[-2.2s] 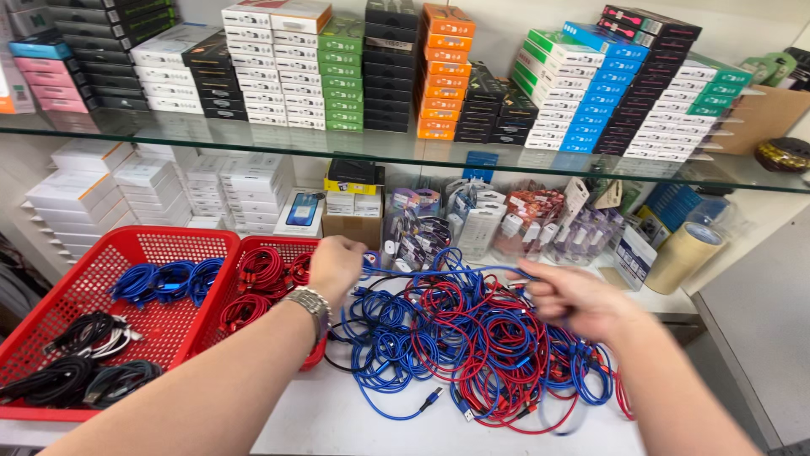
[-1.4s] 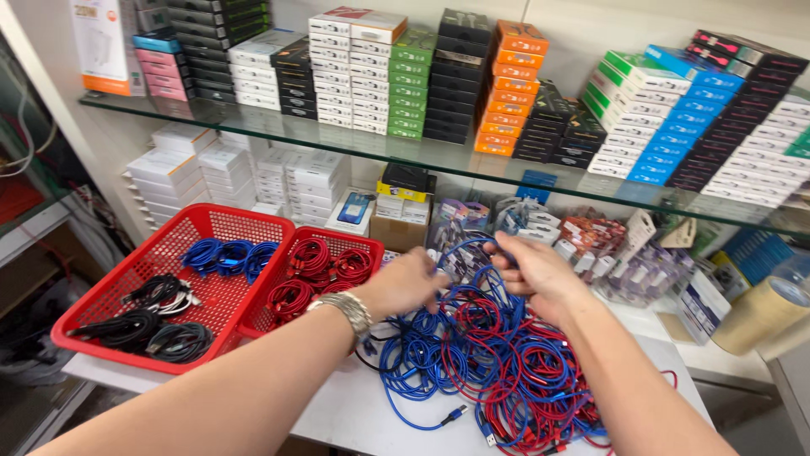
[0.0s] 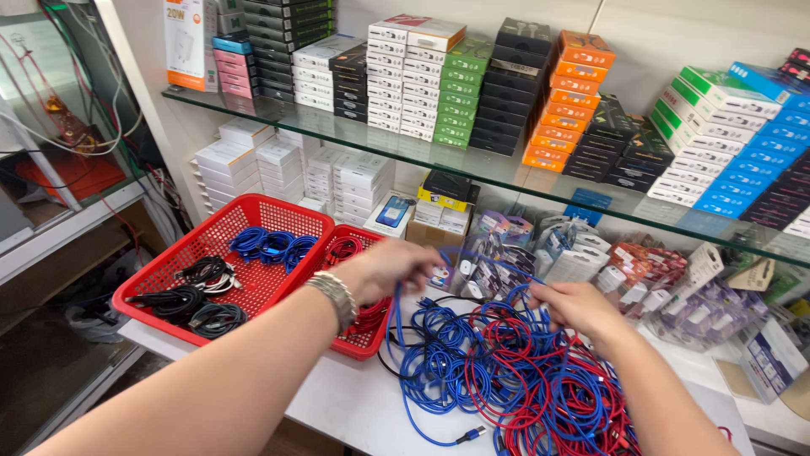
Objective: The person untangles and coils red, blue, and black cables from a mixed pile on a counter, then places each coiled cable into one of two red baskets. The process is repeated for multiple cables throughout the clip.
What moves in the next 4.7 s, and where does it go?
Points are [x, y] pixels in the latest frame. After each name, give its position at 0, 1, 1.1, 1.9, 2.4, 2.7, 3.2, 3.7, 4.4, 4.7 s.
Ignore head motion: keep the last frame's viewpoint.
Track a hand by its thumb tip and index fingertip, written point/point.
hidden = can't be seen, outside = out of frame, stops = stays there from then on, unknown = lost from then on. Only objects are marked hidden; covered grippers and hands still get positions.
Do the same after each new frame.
blue braided charging cable: [475, 257] [507, 282] [494, 277] [505, 285] [546, 283] [527, 299] [547, 284] [535, 277] [524, 275] [547, 275]
left hand: [432, 259]/[437, 270] [487, 243]/[492, 249] [457, 228]/[455, 231] [483, 231]/[486, 237] [533, 279]/[529, 304] [531, 285]/[535, 309] [495, 235]/[501, 254] [528, 278]/[521, 305] [527, 252]/[546, 272] [561, 243]/[576, 259]
right hand: [535, 287]/[530, 307] [497, 365]/[490, 370] [547, 374]/[536, 373] [552, 397]/[554, 425] [571, 317]/[551, 323] [563, 304]/[552, 291] [650, 436]/[652, 452] [601, 294]/[585, 299] [558, 336]/[548, 337] [567, 342]/[562, 344]

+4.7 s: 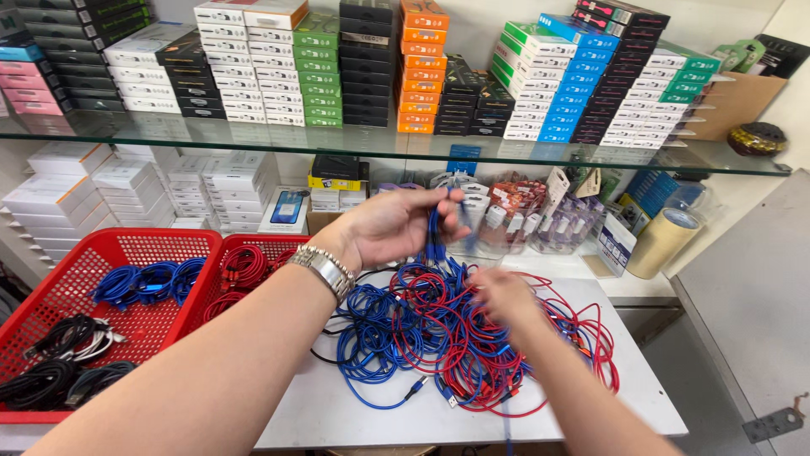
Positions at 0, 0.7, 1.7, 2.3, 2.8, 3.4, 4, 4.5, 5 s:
blue braided charging cable: [439, 225] [454, 247] [454, 233] [467, 258] [451, 275] [421, 241] [441, 258] [422, 260] [435, 292]
left hand: [441, 193]/[456, 204] [461, 211]/[478, 251] [456, 191]/[473, 201] [463, 212]/[469, 236] [446, 269]/[419, 295] [424, 205]/[436, 216] [435, 218]/[430, 238] [430, 257]/[417, 271] [448, 263]/[447, 276]
right hand: [472, 279]/[469, 282] [512, 232]/[510, 241] [449, 304]/[434, 321] [521, 258]/[497, 269] [486, 281]/[477, 295] [418, 309]/[406, 321] [497, 276]/[484, 281] [434, 290]/[428, 300] [464, 277]/[456, 281]

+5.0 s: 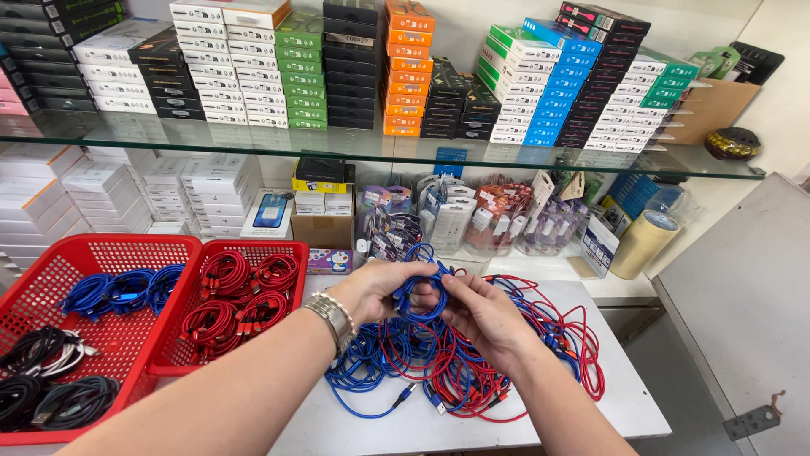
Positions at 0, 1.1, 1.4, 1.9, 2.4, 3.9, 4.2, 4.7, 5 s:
blue braided charging cable: [421, 294] [446, 275] [446, 277] [372, 271] [189, 273] [122, 341] stops
black charging cable: [314, 361] [314, 361] [314, 361] [314, 361] [314, 361] [314, 361] [314, 361] [381, 262] [418, 246]
left hand: [435, 265]/[434, 278] [446, 284]/[450, 277] [440, 281]/[450, 270] [362, 268]/[355, 254] [167, 277]/[165, 268] [160, 268]/[162, 271] [276, 264]/[279, 266] [371, 281]/[376, 282] [397, 307]/[395, 303]
right hand: [450, 278]/[443, 283] [458, 281]/[465, 269] [476, 261]/[449, 267] [392, 265]/[388, 262] [204, 259]/[216, 249] [172, 269]/[172, 263] [298, 270]/[302, 263] [400, 274]/[394, 281] [483, 223]/[479, 210]

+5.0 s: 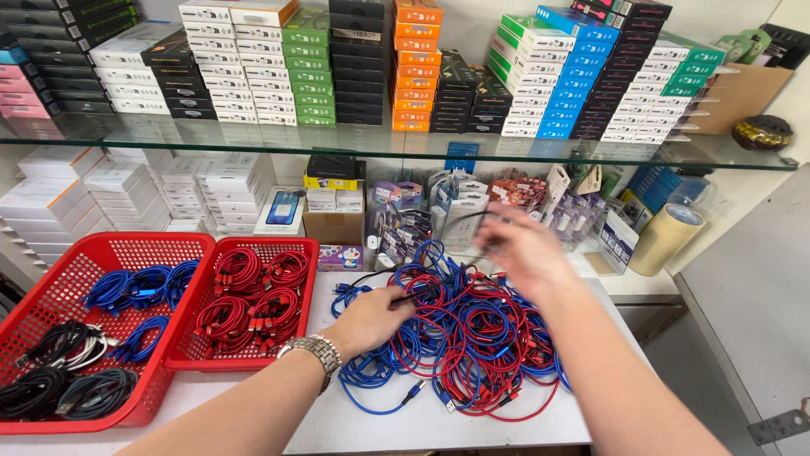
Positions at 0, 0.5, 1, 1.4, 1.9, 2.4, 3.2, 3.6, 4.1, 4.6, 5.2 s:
black charging cable: [424, 247] [409, 275] [403, 272] [363, 249] [426, 292] [436, 292] [465, 269] [500, 245] [437, 244] [428, 245] [408, 197]
left hand: [406, 308]/[405, 304] [403, 288]/[398, 291] [367, 295]/[361, 295] [364, 190]/[387, 193] [401, 291]/[411, 314] [397, 289]/[397, 310] [467, 274]/[459, 284] [443, 239]/[441, 258] [429, 235]/[429, 255] [417, 235]/[420, 257] [352, 171]/[360, 178]
right hand: [493, 223]/[490, 210] [552, 298]/[565, 286] [452, 277]/[438, 293] [397, 305]/[381, 325] [475, 241]/[457, 242] [491, 265]/[487, 259] [481, 278]/[473, 270] [577, 250]/[574, 250] [451, 255]/[447, 248] [439, 254]/[433, 254] [485, 243]/[469, 246]

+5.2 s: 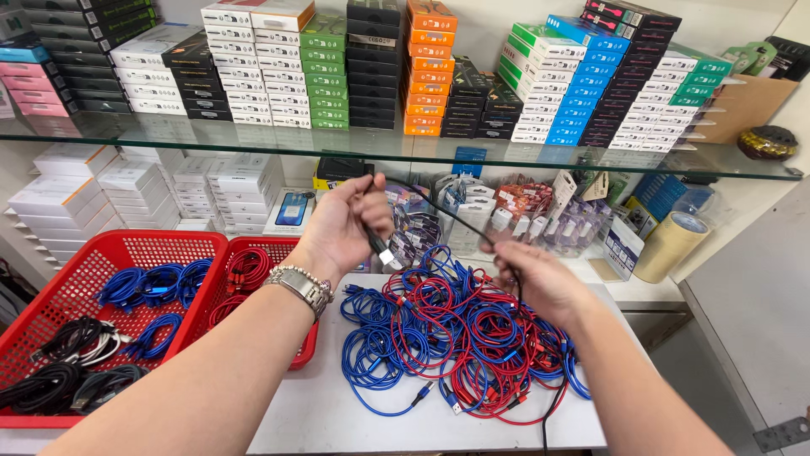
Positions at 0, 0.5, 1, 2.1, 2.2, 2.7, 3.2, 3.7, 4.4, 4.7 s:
black charging cable: [424, 200] [403, 256] [453, 237] [425, 227] [410, 232] [440, 276] [413, 231] [442, 262] [439, 274] [441, 273]
left hand: [370, 174]/[377, 181] [411, 220]/[429, 221] [431, 229]/[446, 248] [411, 187]/[438, 188] [401, 192]/[427, 193] [442, 254]/[454, 280] [411, 190]/[431, 200] [441, 219]/[443, 240] [444, 245]/[447, 268] [454, 237]/[461, 259]
right hand: [498, 248]/[483, 250] [431, 280]/[411, 287] [536, 213]/[523, 219] [456, 291]/[443, 296] [430, 315]/[415, 326] [488, 259]/[487, 270] [423, 298]/[406, 300] [510, 267]/[499, 268] [452, 262]/[461, 258] [467, 261]/[457, 261]

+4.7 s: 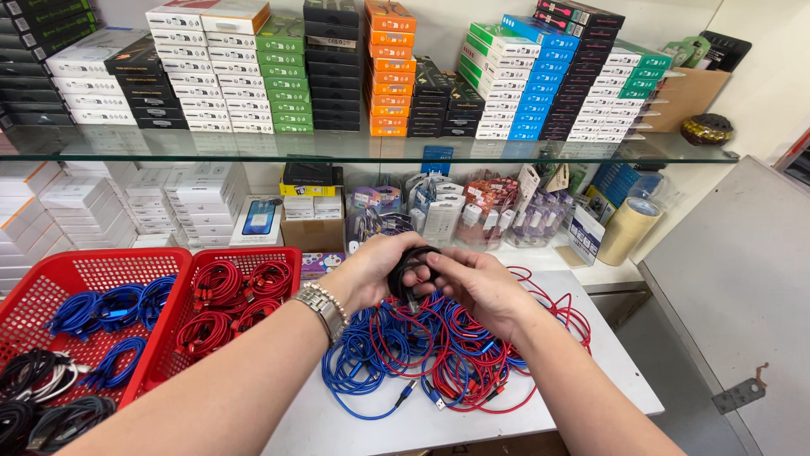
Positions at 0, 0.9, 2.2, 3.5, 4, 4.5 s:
black charging cable: [413, 272] [435, 274] [365, 268] [18, 358] [34, 359] [16, 368]
left hand: [423, 236]/[430, 256] [426, 275]/[423, 273] [364, 261]/[341, 259] outside outside [117, 288]/[125, 287]
right hand: [436, 258]/[427, 259] [443, 264]/[449, 266] [381, 269]/[379, 268] [41, 335]/[36, 333] [39, 343]/[53, 330] [125, 278]/[127, 287]

